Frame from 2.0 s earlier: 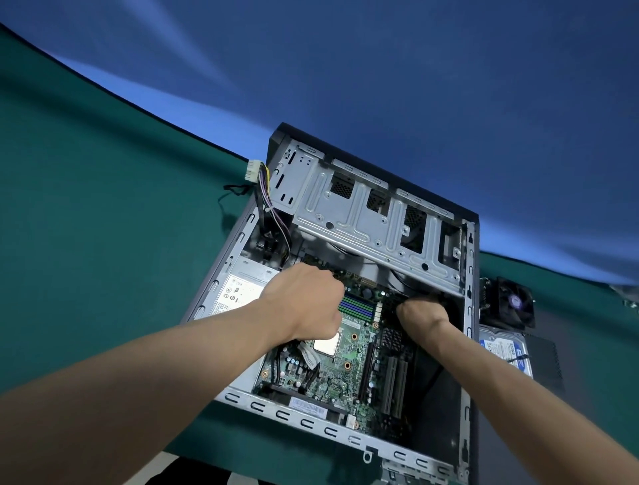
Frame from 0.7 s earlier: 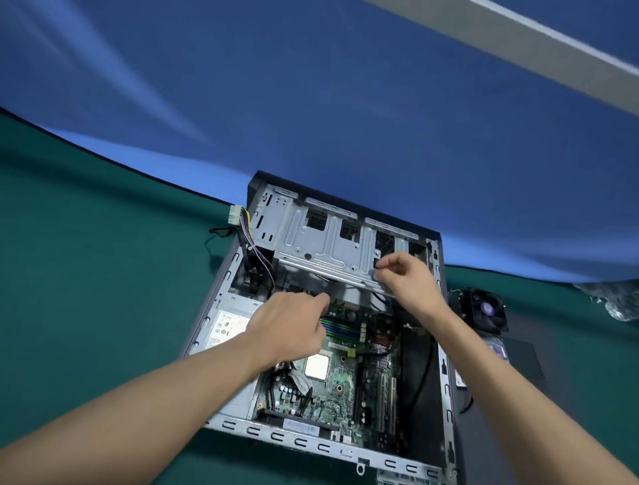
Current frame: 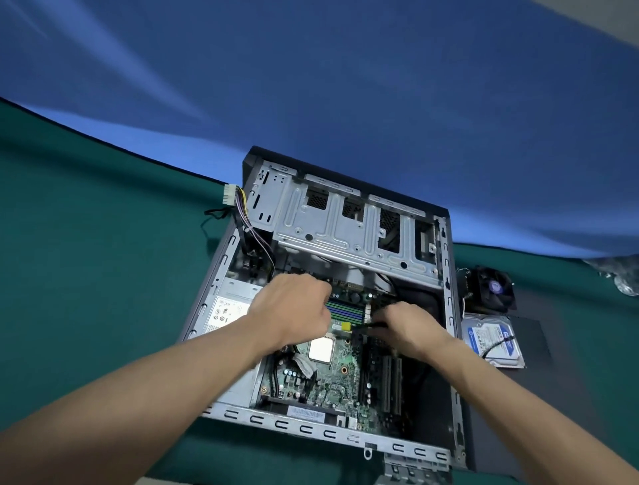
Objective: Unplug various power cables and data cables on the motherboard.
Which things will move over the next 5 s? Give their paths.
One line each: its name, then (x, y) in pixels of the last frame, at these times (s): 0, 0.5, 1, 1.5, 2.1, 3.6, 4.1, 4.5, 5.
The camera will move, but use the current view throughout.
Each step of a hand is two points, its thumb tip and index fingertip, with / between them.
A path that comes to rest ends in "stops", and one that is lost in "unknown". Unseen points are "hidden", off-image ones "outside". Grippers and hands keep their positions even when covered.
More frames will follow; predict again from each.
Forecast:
black cable with yellow connector: (365, 326) (400, 239) (392, 244) (392, 252) (392, 261) stops
black cable with orange connector: (421, 380) (421, 380) (421, 380) (421, 380) (438, 340) (360, 354) (363, 307) (411, 238) (402, 251)
left hand: (317, 302)/(317, 308) (315, 283)/(321, 250) (319, 285)/(324, 270) (317, 290)/(318, 292) (318, 298)/(315, 306) (319, 296)/(315, 304) (346, 299)/(334, 297) (341, 235)/(339, 222) (313, 257)/(319, 249)
right hand: (368, 328)/(381, 333) (409, 244)/(401, 269) (396, 255)/(407, 268) (380, 235)/(386, 248) (395, 375)/(396, 369) (345, 355)/(360, 350) (348, 307)/(352, 316) (422, 258)/(414, 273) (403, 247)/(398, 256)

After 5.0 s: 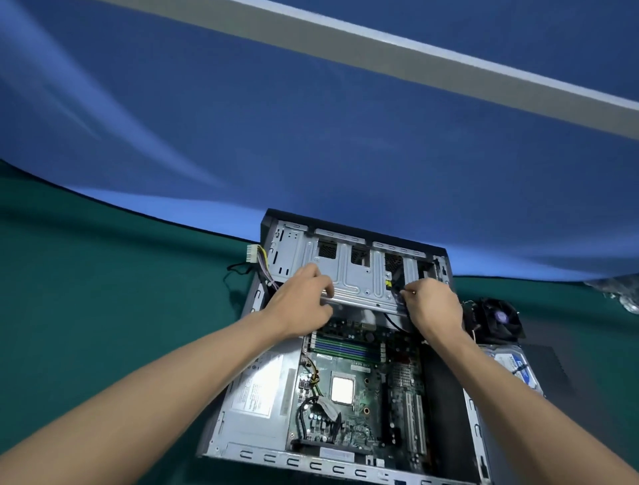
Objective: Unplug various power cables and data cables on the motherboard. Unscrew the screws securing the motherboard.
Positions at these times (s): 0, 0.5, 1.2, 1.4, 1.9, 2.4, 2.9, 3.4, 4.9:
black cable with orange connector: (407, 291) (412, 304) (418, 311) stops
green and yellow screwdriver: hidden hidden hidden hidden (457, 381) (474, 382) (580, 357) (407, 335) (334, 332)
left hand: (329, 304)/(333, 295) (326, 329)/(330, 330) (331, 333)/(319, 345) (330, 331)/(320, 343) (413, 369)/(407, 356) (457, 383)/(454, 364) (513, 362)/(517, 334) (375, 346)/(366, 351) (295, 325)/(296, 334)
right hand: (408, 288)/(404, 296) (410, 319)/(414, 325) (459, 357)/(466, 358) (474, 358)/(465, 374) (468, 397)/(463, 396) (470, 389)/(473, 406) (621, 346)/(609, 359) (420, 307)/(440, 322) (336, 312)/(350, 317)

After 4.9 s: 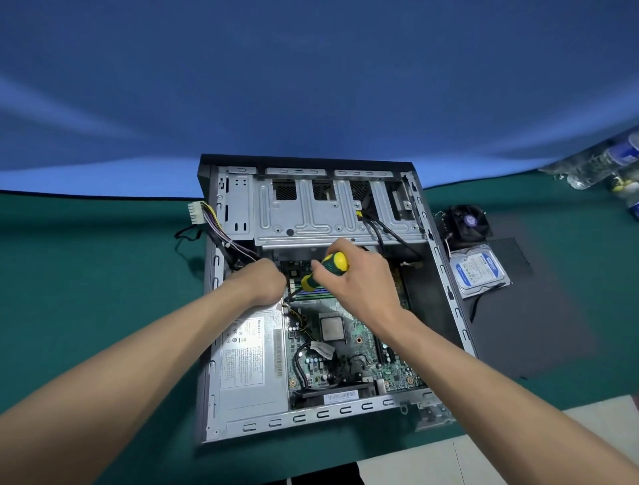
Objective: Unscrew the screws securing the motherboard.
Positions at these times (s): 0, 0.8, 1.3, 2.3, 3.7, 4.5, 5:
green and yellow screwdriver: (313, 280) (308, 281) (300, 273) (291, 280) (298, 276) stops
right hand: (311, 259)/(327, 260) (305, 258)/(322, 259) (290, 247)/(310, 252) (284, 239)/(299, 238) (290, 238)/(300, 239) (288, 242)/(302, 239) (293, 257)/(295, 247)

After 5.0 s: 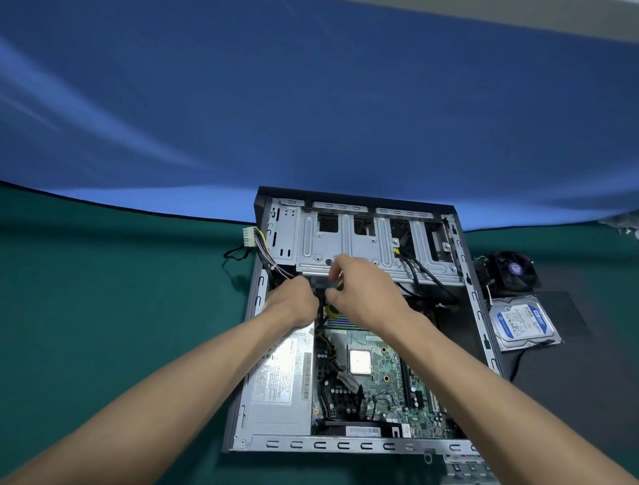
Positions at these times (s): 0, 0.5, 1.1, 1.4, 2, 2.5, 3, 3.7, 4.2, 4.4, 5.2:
green and yellow screwdriver: (332, 308) (335, 308) (336, 304) (337, 308) (357, 311) (385, 309) (390, 305) (372, 311) (352, 312) (349, 310) (334, 301)
left hand: (302, 299)/(305, 310) (303, 298)/(307, 310) (303, 297)/(308, 308) (302, 298)/(306, 310) (306, 302)/(307, 313) (319, 316)/(315, 319) (316, 322)/(313, 325) (307, 317)/(303, 320) (305, 313)/(309, 314) (304, 313)/(311, 311) (301, 315)/(299, 323)
right hand: (330, 286)/(332, 276) (334, 280)/(341, 272) (333, 275)/(337, 272) (334, 290)/(341, 274) (359, 295)/(366, 293) (399, 306)/(402, 301) (405, 303)/(409, 302) (384, 296)/(389, 303) (357, 293)/(363, 295) (355, 292)/(362, 295) (327, 273)/(340, 271)

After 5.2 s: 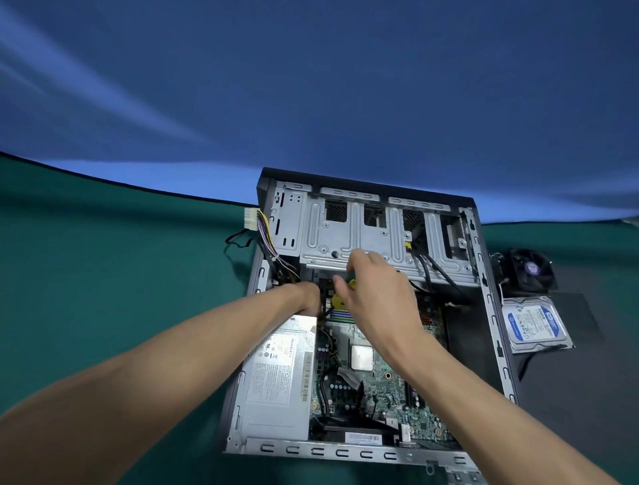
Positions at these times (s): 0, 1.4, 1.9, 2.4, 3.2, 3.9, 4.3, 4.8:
green and yellow screwdriver: (339, 299) (343, 296) (368, 297) (386, 300) (418, 323) (581, 341) (617, 363) (496, 336)
small silver screw: hidden hidden hidden hidden hidden (513, 364) (575, 374) hidden
left hand: (303, 306)/(300, 314) (311, 305)/(311, 312) (317, 317)/(313, 314) (323, 318)/(317, 323) (331, 310)/(320, 309) (531, 346)/(501, 329) (568, 371)/(553, 362) (516, 351)/(516, 369)
right hand: (334, 269)/(347, 266) (337, 283)/(340, 269) (375, 282)/(380, 277) (402, 291)/(406, 286) (402, 327)/(420, 340) (516, 331)/(528, 362) (572, 364)/(583, 375) (485, 339)/(484, 349)

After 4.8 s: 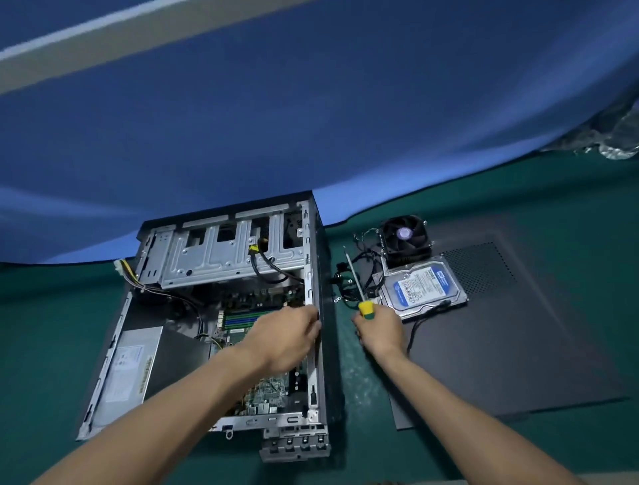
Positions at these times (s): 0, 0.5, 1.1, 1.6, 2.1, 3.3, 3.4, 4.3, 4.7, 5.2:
green and yellow screwdriver: (366, 308) (351, 305) (285, 299) (250, 305) (266, 306) (261, 299) (259, 302) (252, 297) stops
left hand: (324, 316)/(312, 332) (323, 318)/(314, 328) (271, 284)/(262, 276) (251, 316)/(256, 315) (258, 318)/(267, 314) (279, 324)/(281, 317) (279, 323)/(283, 316) (274, 312)/(276, 321) stops
right hand: (355, 313)/(356, 323) (345, 310)/(349, 317) (281, 311)/(292, 313) (257, 281)/(266, 281) (268, 288)/(280, 289) (249, 292)/(257, 274) (242, 275)/(260, 270) (244, 277)/(246, 268) (244, 274)/(255, 263) (244, 279)/(246, 267)

